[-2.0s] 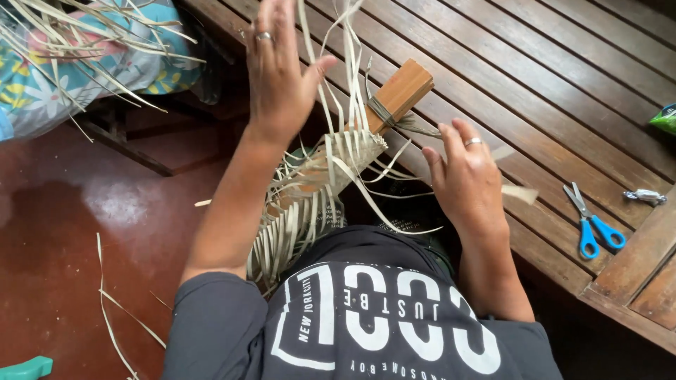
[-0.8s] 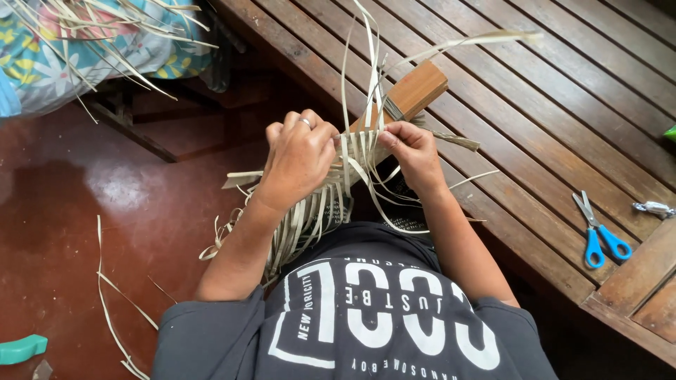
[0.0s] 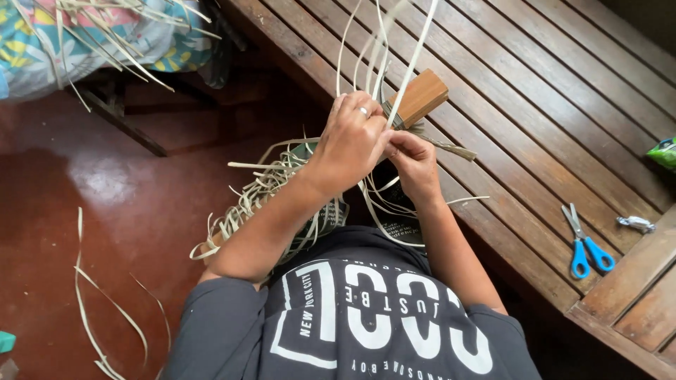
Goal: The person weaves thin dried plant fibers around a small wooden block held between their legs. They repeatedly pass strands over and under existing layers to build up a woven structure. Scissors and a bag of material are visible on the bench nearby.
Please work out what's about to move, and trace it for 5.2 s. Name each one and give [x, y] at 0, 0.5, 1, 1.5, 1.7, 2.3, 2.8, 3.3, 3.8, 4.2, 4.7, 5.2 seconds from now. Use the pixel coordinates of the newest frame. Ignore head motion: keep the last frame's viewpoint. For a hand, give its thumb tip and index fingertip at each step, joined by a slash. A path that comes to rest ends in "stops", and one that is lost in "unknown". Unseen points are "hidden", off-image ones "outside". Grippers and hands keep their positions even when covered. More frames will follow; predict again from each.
woven palm-strip piece with loose strands: [312, 192] [313, 187] [319, 190] [323, 189] stops
left hand: [392, 131]/[379, 131] [409, 116]/[400, 118] [441, 94]/[421, 100] [399, 146]/[391, 138] [396, 138]/[392, 139] [395, 136]/[388, 134] [393, 129]/[388, 130] [397, 125]/[382, 139] [369, 120]/[339, 148] [398, 134]/[358, 136] [396, 140]/[397, 139] [398, 145]/[394, 144]
right hand: [376, 142]/[378, 141] [381, 148]/[383, 153] [384, 149]/[388, 154] [383, 148]/[391, 146] [382, 151]/[394, 148] [388, 148]/[395, 144] [395, 141]/[397, 137] [408, 144]/[407, 147] [403, 138]/[404, 138] [408, 133]/[404, 136] [406, 136]/[412, 134] [406, 138]/[408, 138]

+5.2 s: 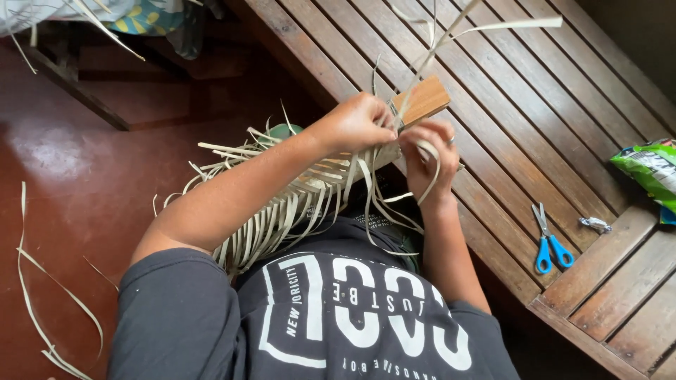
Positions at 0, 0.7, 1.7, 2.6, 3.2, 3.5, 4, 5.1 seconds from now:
woven palm-strip piece with loose strands: [315, 186] [311, 185] [306, 183] [306, 184] [303, 184] [305, 183] [307, 182] [294, 186]
long wooden block: [312, 168] [310, 165] [307, 164] [303, 167] [300, 167] [297, 167] [302, 168] [302, 170]
left hand: [391, 141]/[386, 140] [374, 129]/[371, 131] [361, 131]/[360, 134] [368, 138]/[364, 139] [361, 129]/[374, 137] [372, 147]/[383, 150] [361, 127]/[368, 134] [384, 152]/[370, 159]
right hand: [400, 135]/[402, 136] [386, 132]/[390, 133] [384, 126]/[392, 126] [372, 121]/[380, 122] [387, 128]/[400, 139] [387, 125]/[399, 134] [386, 127]/[398, 136] [387, 172]/[386, 174]

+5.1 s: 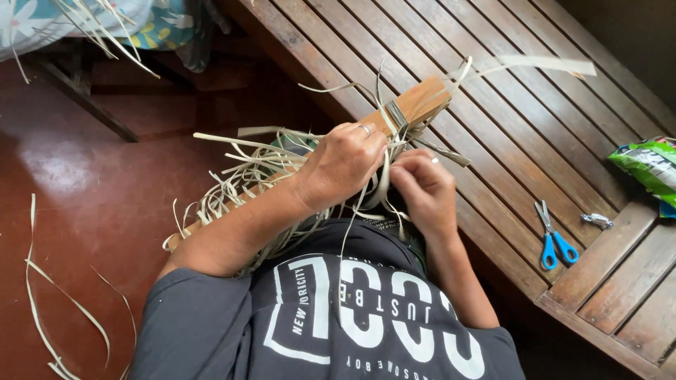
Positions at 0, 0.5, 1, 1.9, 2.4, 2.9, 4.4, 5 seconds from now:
left hand: [386, 147]/[373, 155] [392, 154]/[383, 163] [383, 151]/[384, 142] [383, 144]/[380, 150] [389, 141]/[375, 146] [393, 150]/[387, 151] [392, 136]/[388, 138] [399, 132]/[385, 136]
right hand: [390, 166]/[389, 169] [436, 142]/[428, 140] [396, 138]/[397, 138] [382, 167]/[386, 158] [385, 161]/[391, 161] [403, 146]/[402, 142] [401, 151]/[402, 160] [421, 135]/[434, 132]

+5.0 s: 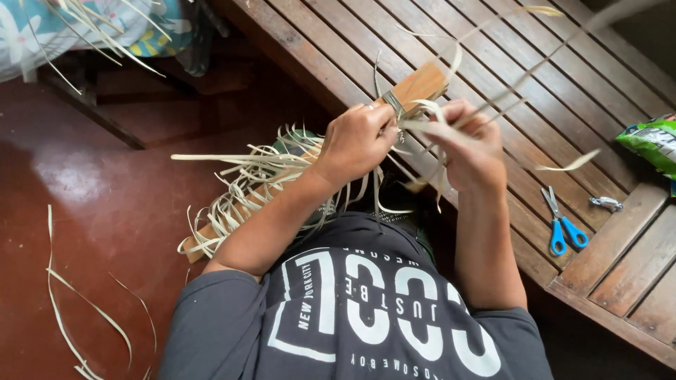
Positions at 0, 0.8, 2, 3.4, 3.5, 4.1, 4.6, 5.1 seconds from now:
woven palm-strip piece with loose strands: [301, 182] [309, 182] [306, 180] [311, 186] [312, 188] [316, 191] stops
long wooden block: [314, 161] [313, 161] [317, 163] [317, 163] [317, 164] [320, 164] [320, 166] [331, 164]
left hand: [396, 127]/[383, 131] [396, 133]/[393, 140] [381, 114]/[380, 114] [346, 133]/[349, 136] [347, 137]/[347, 140] [305, 146]/[303, 150] [396, 131]/[380, 128] [444, 117]/[440, 120]
right hand: [418, 128]/[430, 124] [381, 155]/[388, 144] [388, 171]/[413, 144] [380, 130]/[382, 130] [380, 131]/[382, 130] [376, 135]/[380, 136] [368, 150]/[374, 145] [389, 145]/[407, 160]

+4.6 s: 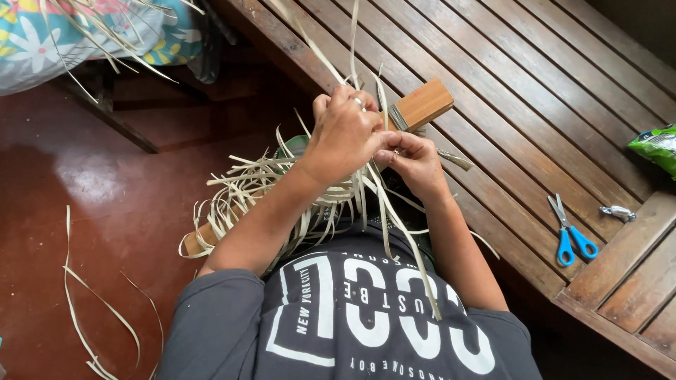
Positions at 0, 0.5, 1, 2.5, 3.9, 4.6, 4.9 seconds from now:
left hand: [392, 136]/[376, 133] [435, 122]/[429, 124] [380, 129]/[375, 130] [366, 129]/[373, 111] [392, 139]/[384, 147] [377, 127]/[375, 129] [391, 136]/[381, 138]
right hand: [365, 154]/[371, 150] [387, 149]/[404, 165] [373, 144]/[382, 133] [385, 134]/[384, 137] [392, 147]/[391, 149] [379, 137]/[393, 137] [367, 187]/[372, 179]

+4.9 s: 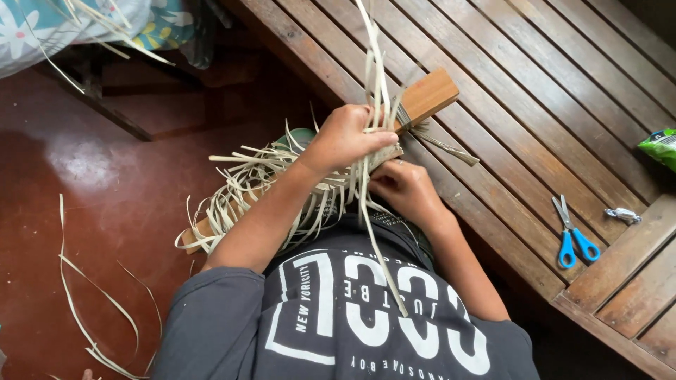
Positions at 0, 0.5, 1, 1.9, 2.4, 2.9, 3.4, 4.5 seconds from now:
woven palm-strip piece with loose strands: [315, 188] [312, 185] [308, 189] [305, 194] [304, 193] [298, 192] stops
long wooden block: [320, 164] [310, 161] [309, 162] [304, 163] [303, 163] [302, 162] [304, 163] [307, 160]
left hand: [396, 135]/[385, 137] [384, 136]/[366, 146] [366, 127]/[363, 132] [369, 156]/[371, 161] [372, 152]/[376, 155] [359, 145]/[363, 158] [375, 147]/[369, 151] [383, 154]/[376, 158]
right hand: [369, 186]/[374, 178] [416, 154]/[411, 144] [386, 130]/[386, 133] [382, 152]/[387, 147] [383, 146]/[380, 145] [379, 137]/[377, 137] [379, 139]/[377, 137] [381, 143]/[383, 140]

